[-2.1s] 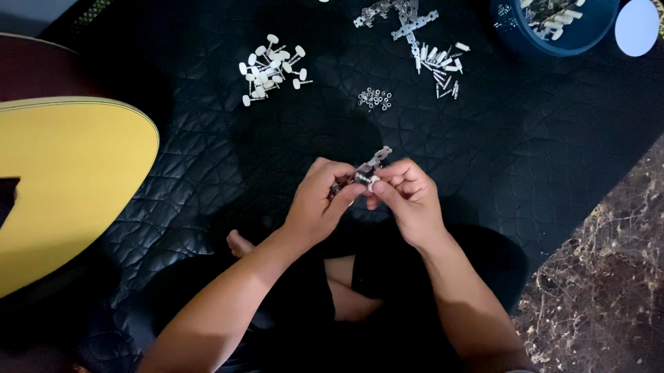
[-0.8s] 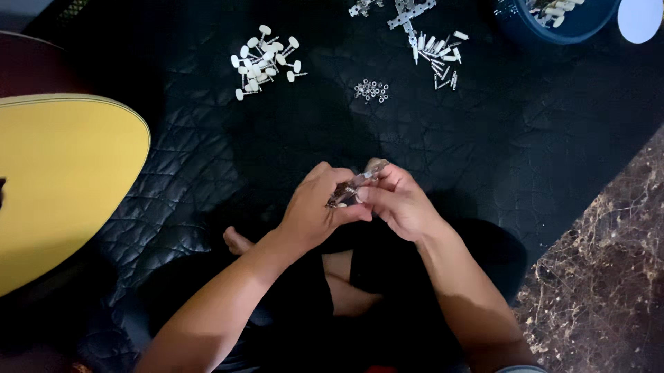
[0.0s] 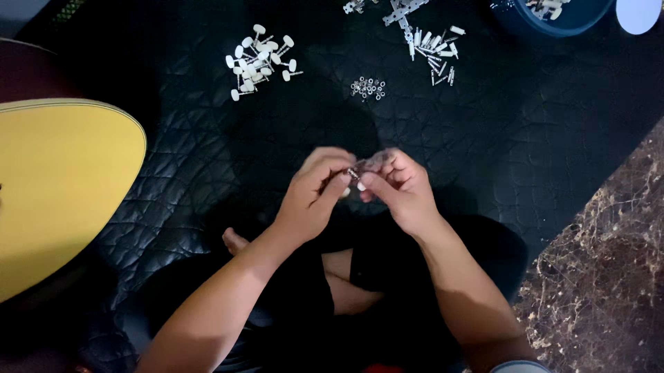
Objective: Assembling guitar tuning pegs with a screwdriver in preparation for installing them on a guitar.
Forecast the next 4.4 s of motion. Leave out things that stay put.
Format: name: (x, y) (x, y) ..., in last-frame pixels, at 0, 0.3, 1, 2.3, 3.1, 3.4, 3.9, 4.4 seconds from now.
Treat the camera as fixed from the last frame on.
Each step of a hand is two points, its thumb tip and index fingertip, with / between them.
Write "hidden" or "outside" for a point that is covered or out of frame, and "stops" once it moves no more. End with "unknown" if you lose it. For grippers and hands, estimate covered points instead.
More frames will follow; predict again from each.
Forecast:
metal tuner plate with white pegs: (359, 170) (364, 176) (362, 198) (307, 125) (306, 133) (307, 140) (355, 165) (369, 173)
left hand: (347, 173)/(355, 168) (348, 175)/(351, 154) (346, 197)/(360, 188) (297, 141)/(306, 131) (293, 144)/(301, 142) (295, 143)/(304, 146) (332, 170)/(341, 164) (347, 175)/(356, 172)
right hand: (364, 177)/(369, 171) (361, 188)/(368, 181) (361, 205)/(364, 194) (417, 115)/(430, 92) (442, 65)/(450, 61) (443, 61)/(454, 60) (385, 183)/(381, 168) (370, 178)/(367, 166)

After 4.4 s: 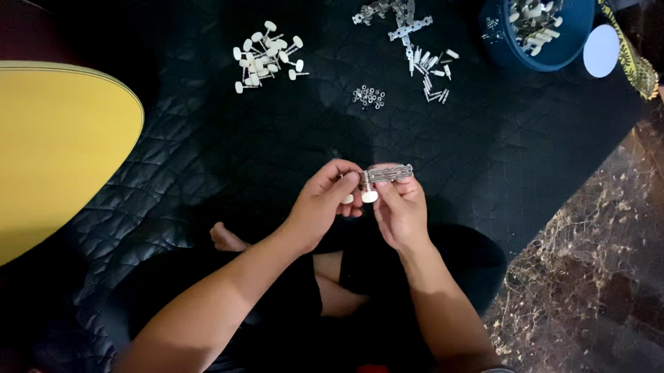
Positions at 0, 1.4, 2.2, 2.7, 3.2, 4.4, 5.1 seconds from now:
metal tuner plate with white pegs: (376, 175) (334, 161) (338, 165) (338, 165) (337, 165) stops
left hand: (355, 175)/(363, 173) (324, 164)/(325, 165) (325, 167)/(327, 169) stops
right hand: (376, 179)/(374, 168) (341, 168)/(336, 165) (380, 147)/(376, 138) (381, 113)/(379, 107) (356, 167)/(355, 165) (339, 171)/(339, 165) (342, 171)/(342, 169)

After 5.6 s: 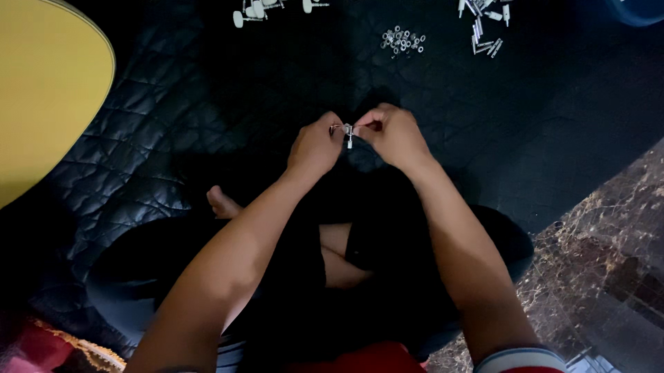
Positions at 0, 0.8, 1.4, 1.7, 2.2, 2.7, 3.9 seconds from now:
right hand: (357, 130)/(358, 128) (356, 127)/(359, 121) (353, 126)/(352, 124) (400, 75)/(397, 60) (393, 56)/(395, 55) (412, 134)/(409, 124) (351, 132)/(347, 134)

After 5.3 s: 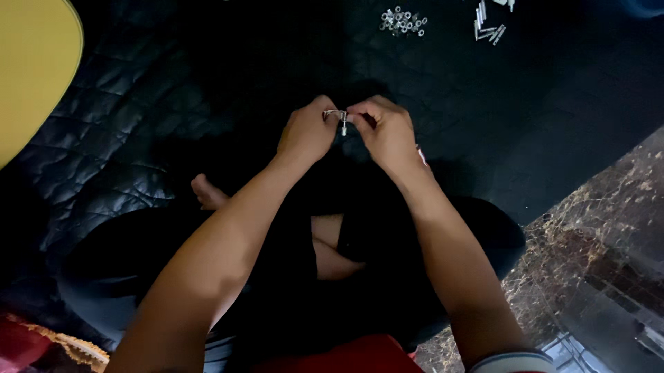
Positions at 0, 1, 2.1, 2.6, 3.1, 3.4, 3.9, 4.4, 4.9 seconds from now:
stars-and-stripes screwdriver: (421, 156) (421, 156) (421, 156) (421, 156) (421, 156) (421, 152) (420, 146) (420, 140) (395, 141)
right hand: (351, 114)/(346, 112) (355, 112)/(348, 109) (349, 116)/(346, 115) (354, 113)/(350, 110) (352, 113)/(347, 110) (351, 114)/(349, 113) (356, 112)/(355, 109) (420, 148)/(425, 133) (384, 151)/(391, 105)

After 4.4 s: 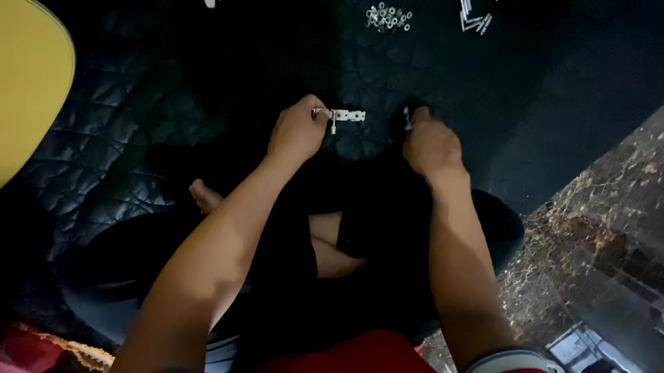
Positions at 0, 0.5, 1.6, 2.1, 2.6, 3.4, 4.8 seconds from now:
stars-and-stripes screwdriver: (413, 133) (383, 135) (367, 136) (366, 135) (360, 120) (354, 118) (356, 115)
right hand: (413, 140)/(419, 126) (375, 145)/(380, 98) (371, 146)/(361, 125) (371, 143)/(362, 128) (365, 131)/(367, 115) (350, 125)/(359, 111) (357, 111)/(377, 107)

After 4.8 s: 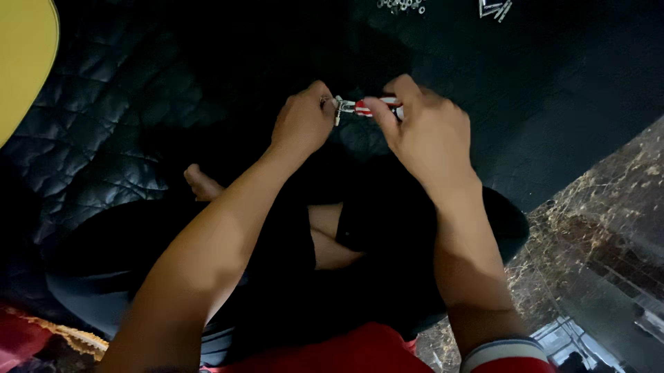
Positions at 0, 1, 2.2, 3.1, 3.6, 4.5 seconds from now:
metal tuner plate with white pegs: (344, 106) (345, 106) (343, 109) (345, 35) (347, 38) (340, 33)
white roller post: hidden hidden (340, 98) (330, 23) (332, 24) (318, 10)
stars-and-stripes screwdriver: (371, 108) (369, 110) (380, 115) (388, 105) (387, 104) (380, 108)
left hand: (332, 100)/(332, 109) (332, 98)/(332, 112) (332, 109)/(336, 109) (332, 52)/(337, 46) (335, 55)/(341, 50) (337, 45)/(340, 35)
right hand: (369, 102)/(390, 99) (373, 106)/(389, 107) (382, 120)/(395, 105) (385, 133)/(397, 99) (385, 132)/(396, 98) (373, 134)/(399, 100)

